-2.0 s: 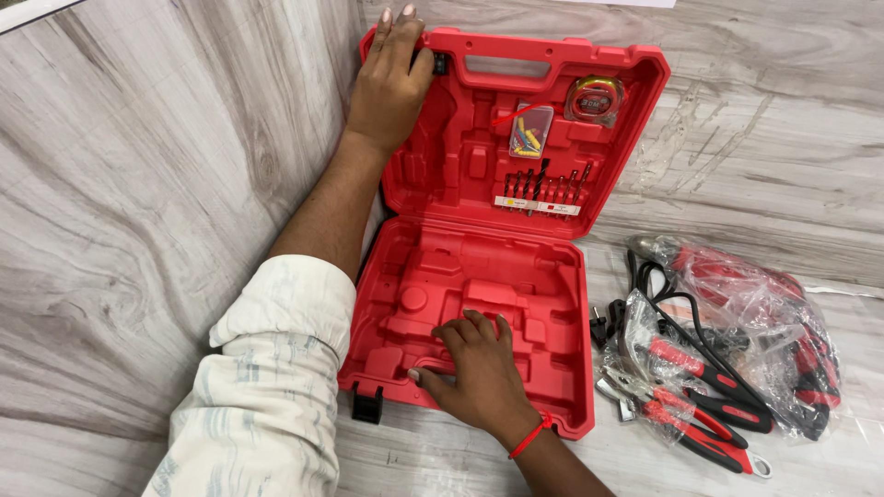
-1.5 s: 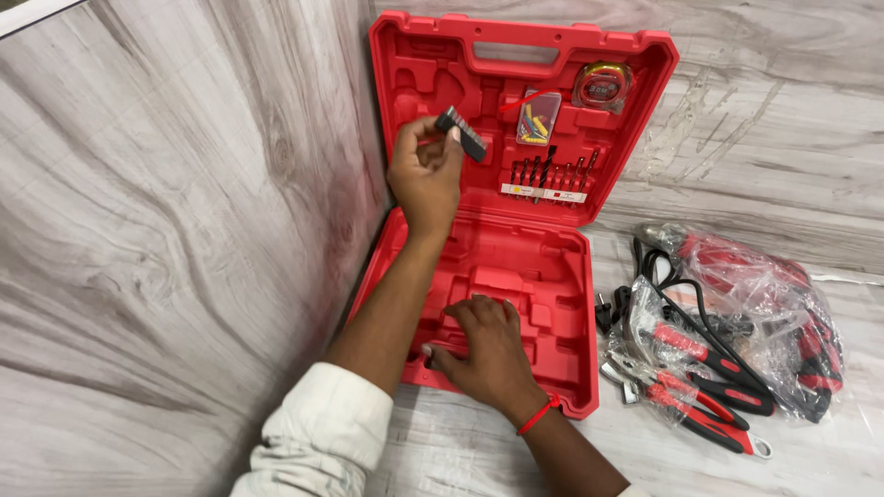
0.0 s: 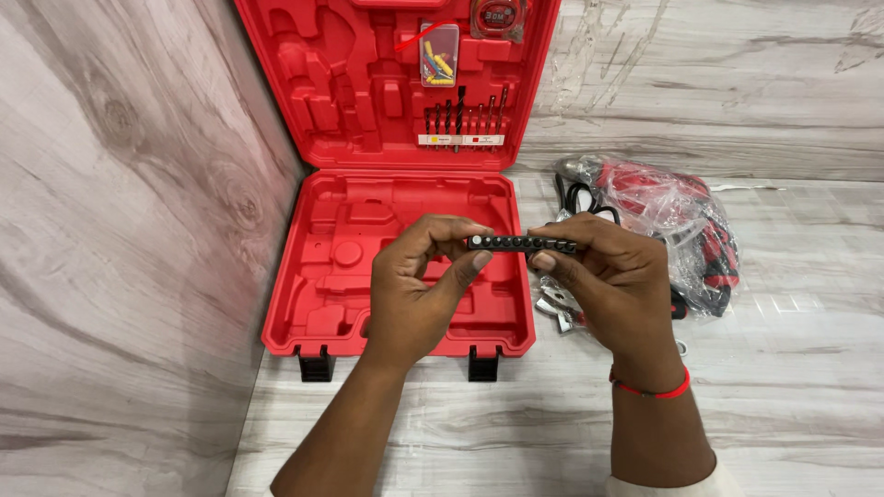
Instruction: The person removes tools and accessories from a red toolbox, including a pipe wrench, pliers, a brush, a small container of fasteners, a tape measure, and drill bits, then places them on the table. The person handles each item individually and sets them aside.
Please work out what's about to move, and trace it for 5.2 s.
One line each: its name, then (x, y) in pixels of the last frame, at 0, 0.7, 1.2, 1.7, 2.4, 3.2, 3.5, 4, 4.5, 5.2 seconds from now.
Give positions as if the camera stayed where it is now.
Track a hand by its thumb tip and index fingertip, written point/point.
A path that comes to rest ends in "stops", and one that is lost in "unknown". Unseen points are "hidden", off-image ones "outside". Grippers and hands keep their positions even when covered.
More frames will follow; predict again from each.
black screwdriver bit holder: (522, 243) (589, 287) (611, 333) (606, 356) stops
small clear plastic fastener box: (439, 55) (439, 55) (439, 55) (439, 55) (439, 55) (439, 55) (439, 55) (439, 55) (439, 55) (454, 42)
red and black pliers: (559, 301) (559, 301) (559, 301) (559, 301) (627, 287) stops
adjustable wrench with red and black handle: (569, 320) (569, 320) (569, 320) (569, 320) (643, 305) (636, 309) stops
left hand: (488, 253)/(481, 232) (516, 278)/(525, 261) (538, 304)/(538, 268) (530, 293)/(527, 266) (531, 292)/(525, 266) (519, 286)/(515, 261) (511, 281)/(505, 257) (481, 261)/(475, 244) (453, 99)/(453, 59) (440, 48)/(450, 3)
right hand: (537, 260)/(537, 233) (570, 293)/(559, 257) (593, 344)/(590, 328) (584, 379)/(583, 354) (595, 327)/(593, 307) (585, 323)/(580, 310) (582, 279)/(576, 273) (521, 180)/(509, 177) (454, 192)/(453, 192) (470, 180)/(469, 176)

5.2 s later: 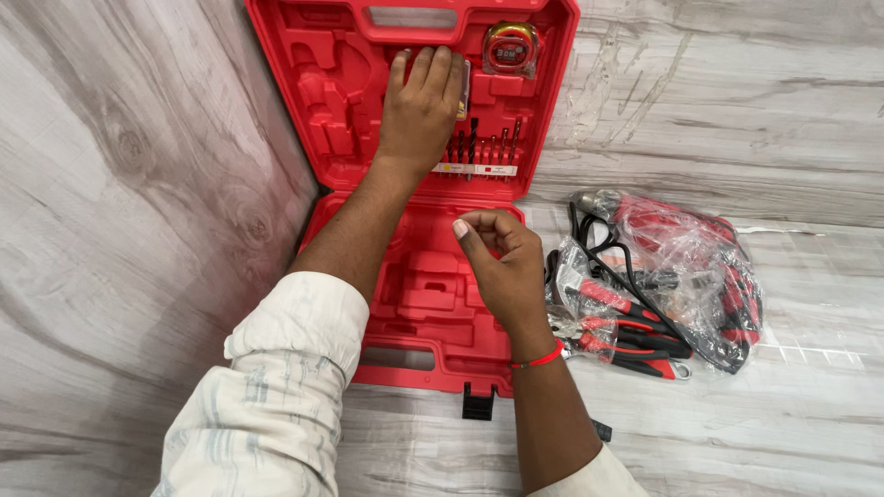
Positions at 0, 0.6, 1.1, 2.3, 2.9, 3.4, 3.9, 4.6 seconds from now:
small clear plastic fastener box: (457, 87) (446, 93) (454, 94) (447, 89) (409, 115) (406, 206) (477, 338) (491, 283)
left hand: (444, 92)/(453, 51) (440, 97)/(449, 56) (444, 95)/(452, 55) (441, 109)/(446, 56) (417, 151)/(416, 86) (434, 230)/(416, 156) (501, 357)/(491, 260) (467, 281)/(466, 231)
right hand: (461, 225)/(461, 220) (470, 220)/(472, 213) (492, 217)/(494, 209) (515, 99)/(529, 90) (530, 93)/(541, 92) (528, 140)/(555, 135) (516, 274)/(482, 271) (534, 263)/(504, 257)

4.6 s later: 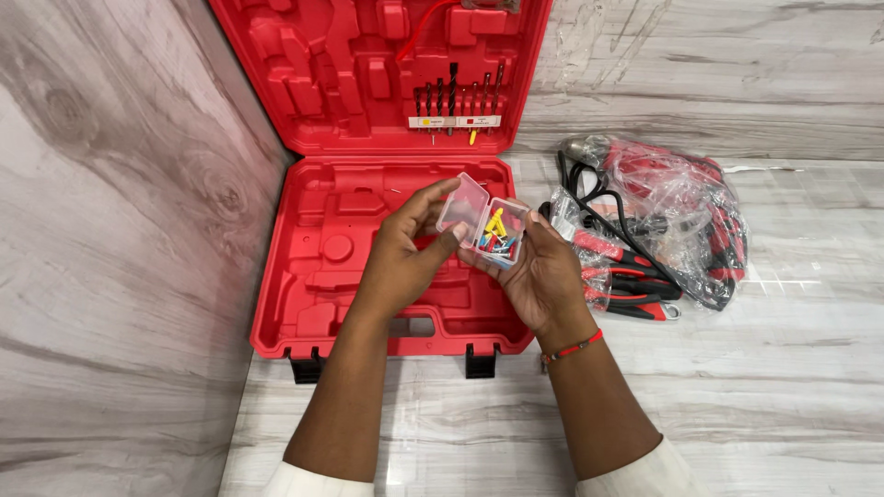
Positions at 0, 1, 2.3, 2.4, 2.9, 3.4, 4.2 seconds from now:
small clear plastic fastener box: (500, 232) (515, 225) (511, 226) (505, 226) (499, 225) (526, 216) (528, 218)
yellow wall plug: (432, 205) (432, 205) (431, 186) (420, 194) (504, 241) (543, 225) (546, 226)
blue wall plug: (438, 198) (438, 198) hidden hidden (479, 223) hidden hidden
small silver screw: (394, 191) (394, 191) (394, 191) (394, 191) (394, 191) (427, 185) (488, 176)
left hand: (465, 232)/(460, 179) (428, 205)/(426, 189) (420, 202)/(419, 193) (413, 205)/(412, 193) (499, 223)/(497, 200) (389, 177)/(397, 171) (474, 180)/(477, 171)
right hand: (533, 210)/(500, 205) (550, 210)/(512, 203) (546, 209)/(504, 196) (539, 208)/(500, 196) (527, 209)/(492, 195) (561, 199)/(529, 186) (563, 204)/(535, 185)

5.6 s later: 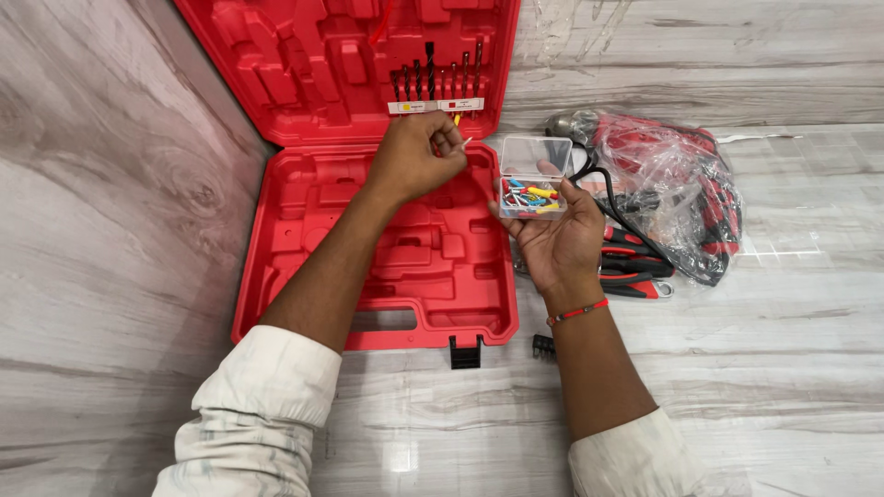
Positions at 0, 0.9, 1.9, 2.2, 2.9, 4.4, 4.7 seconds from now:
small clear plastic fastener box: (532, 197) (542, 193) (530, 198) (529, 197) (509, 200) (562, 189) (554, 190)
left hand: (461, 152)/(457, 146) (456, 128)/(444, 133) (451, 108)/(443, 115) (408, 130)/(397, 141) (437, 134)/(436, 142) (434, 221)/(397, 197) (400, 177)/(364, 172)
right hand: (568, 183)/(542, 165) (578, 180)/(550, 161) (566, 182)/(537, 165) (565, 178)/(537, 163) (544, 182)/(514, 166) (610, 166)/(569, 154) (605, 166)/(562, 152)

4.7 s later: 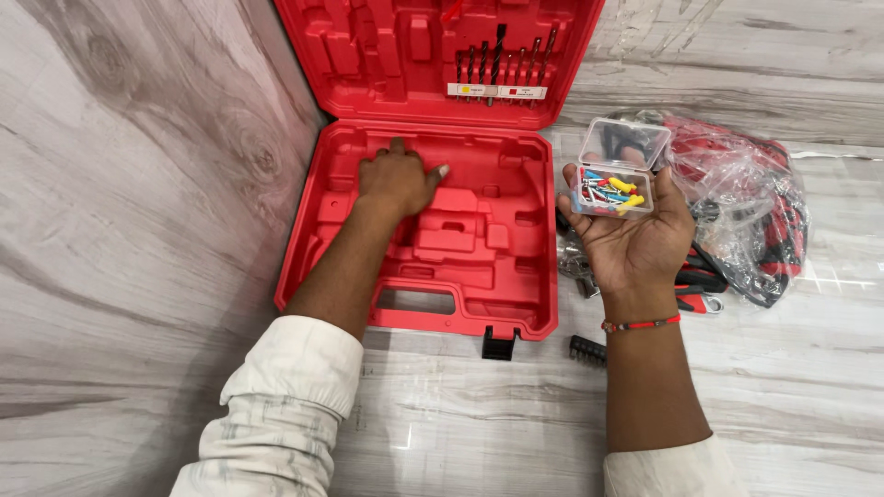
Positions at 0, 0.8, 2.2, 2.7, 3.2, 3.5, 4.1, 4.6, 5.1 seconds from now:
small clear plastic fastener box: (613, 191) (624, 191) (565, 215) (550, 219) (532, 205) (529, 202) (531, 200) (528, 210) (540, 195)
left hand: (449, 164)/(412, 156) (560, 212)/(535, 156) (479, 240)/(460, 201) (538, 237)/(526, 170) (521, 238)/(524, 188) (522, 243)/(517, 183) (517, 237)/(528, 187) (522, 239)/(515, 172) (510, 216)/(496, 159)
right hand: (673, 170)/(626, 151) (689, 171)/(638, 148) (634, 178)/(577, 160) (628, 179)/(555, 171) (591, 186)/(552, 151) (564, 213)/(570, 140) (569, 207)/(569, 150) (541, 233)/(561, 184) (573, 203)/(572, 148)

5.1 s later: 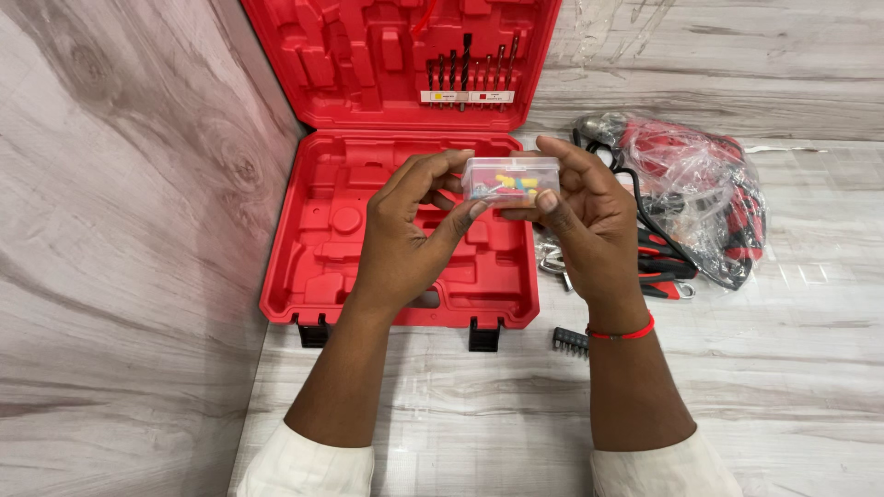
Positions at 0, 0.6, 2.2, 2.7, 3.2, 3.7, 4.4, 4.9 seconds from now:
small clear plastic fastener box: (511, 182) (609, 192) (680, 214) (686, 214) (679, 218) stops
left hand: (485, 205)/(469, 152) (486, 208)/(487, 170) unknown
right hand: (542, 189)/(539, 140) (608, 185)/(619, 166) (696, 187)/(707, 192) (701, 186)/(713, 192) (565, 172)/(587, 159) (432, 258)/(452, 210) (433, 267)/(456, 216) (429, 267)/(453, 218)

